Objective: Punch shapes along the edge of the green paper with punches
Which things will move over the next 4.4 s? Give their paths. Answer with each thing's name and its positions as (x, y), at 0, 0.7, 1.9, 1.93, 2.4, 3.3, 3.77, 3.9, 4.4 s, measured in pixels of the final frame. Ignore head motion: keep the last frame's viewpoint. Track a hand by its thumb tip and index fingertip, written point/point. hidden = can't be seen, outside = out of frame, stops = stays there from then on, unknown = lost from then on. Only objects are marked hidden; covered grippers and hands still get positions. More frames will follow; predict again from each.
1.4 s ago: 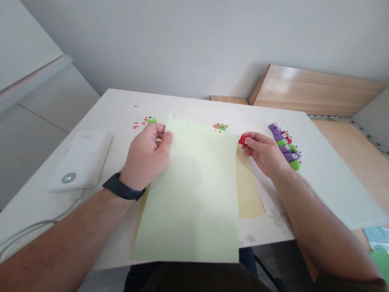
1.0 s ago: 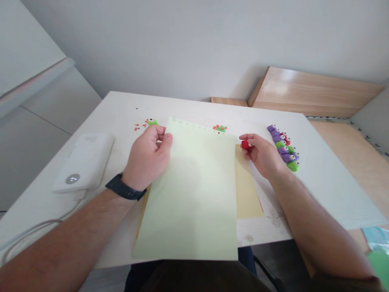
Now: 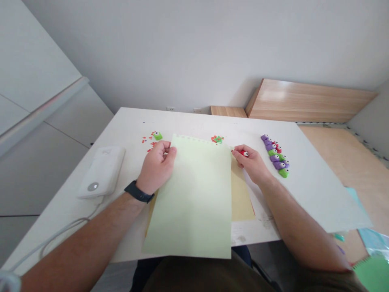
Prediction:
light green paper sheet: (194, 192) (196, 192) (193, 204) (193, 204) (190, 207) (189, 209) (194, 205) stops
red craft punch with googly eyes: (244, 153) (246, 152) (234, 162) (234, 162) (235, 155) (229, 163) (236, 158) stops
left hand: (177, 149)/(176, 150) (178, 150)/(177, 150) (219, 161)/(217, 161) (219, 162)/(217, 162) (211, 157)/(210, 158) (208, 158)/(209, 154) (199, 153)/(196, 154) (200, 155)/(197, 157) (191, 156)/(186, 154)
right hand: (233, 151)/(234, 153) (236, 150)/(236, 152) (224, 162)/(221, 164) (224, 162)/(221, 164) (225, 152)/(225, 156) (218, 164)/(217, 164) (224, 157)/(224, 158) (224, 157)/(224, 157) (227, 153)/(227, 158)

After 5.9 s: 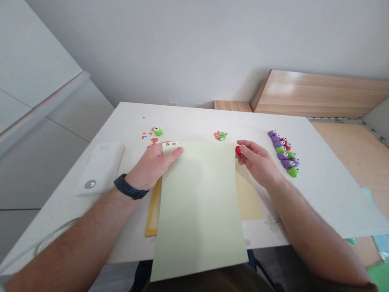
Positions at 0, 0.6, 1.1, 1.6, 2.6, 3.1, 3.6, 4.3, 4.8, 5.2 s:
right hand: (241, 147)/(238, 144) (241, 149)/(238, 143) (240, 150)/(238, 144) (235, 156)/(234, 148) (234, 156)/(233, 151) (234, 156)/(233, 151) (234, 156)/(234, 152) (231, 155)/(234, 152) (234, 154)/(233, 151) (235, 154)/(233, 150)

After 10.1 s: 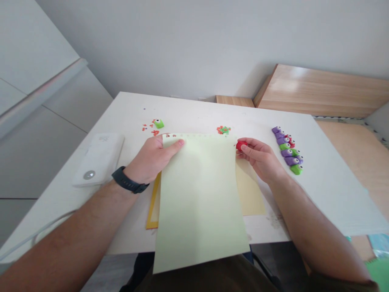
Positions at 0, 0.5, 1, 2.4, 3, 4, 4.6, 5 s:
red craft punch with googly eyes: (241, 146) (242, 147) (250, 147) (247, 144) (244, 146) stops

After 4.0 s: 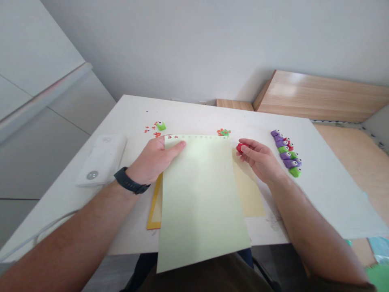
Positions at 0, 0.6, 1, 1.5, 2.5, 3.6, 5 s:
right hand: (242, 147)/(240, 142) (241, 147)/(241, 145) (243, 146)/(241, 143) (239, 148)/(237, 144) (239, 151)/(235, 146) (235, 157)/(233, 149) (236, 155)/(235, 151)

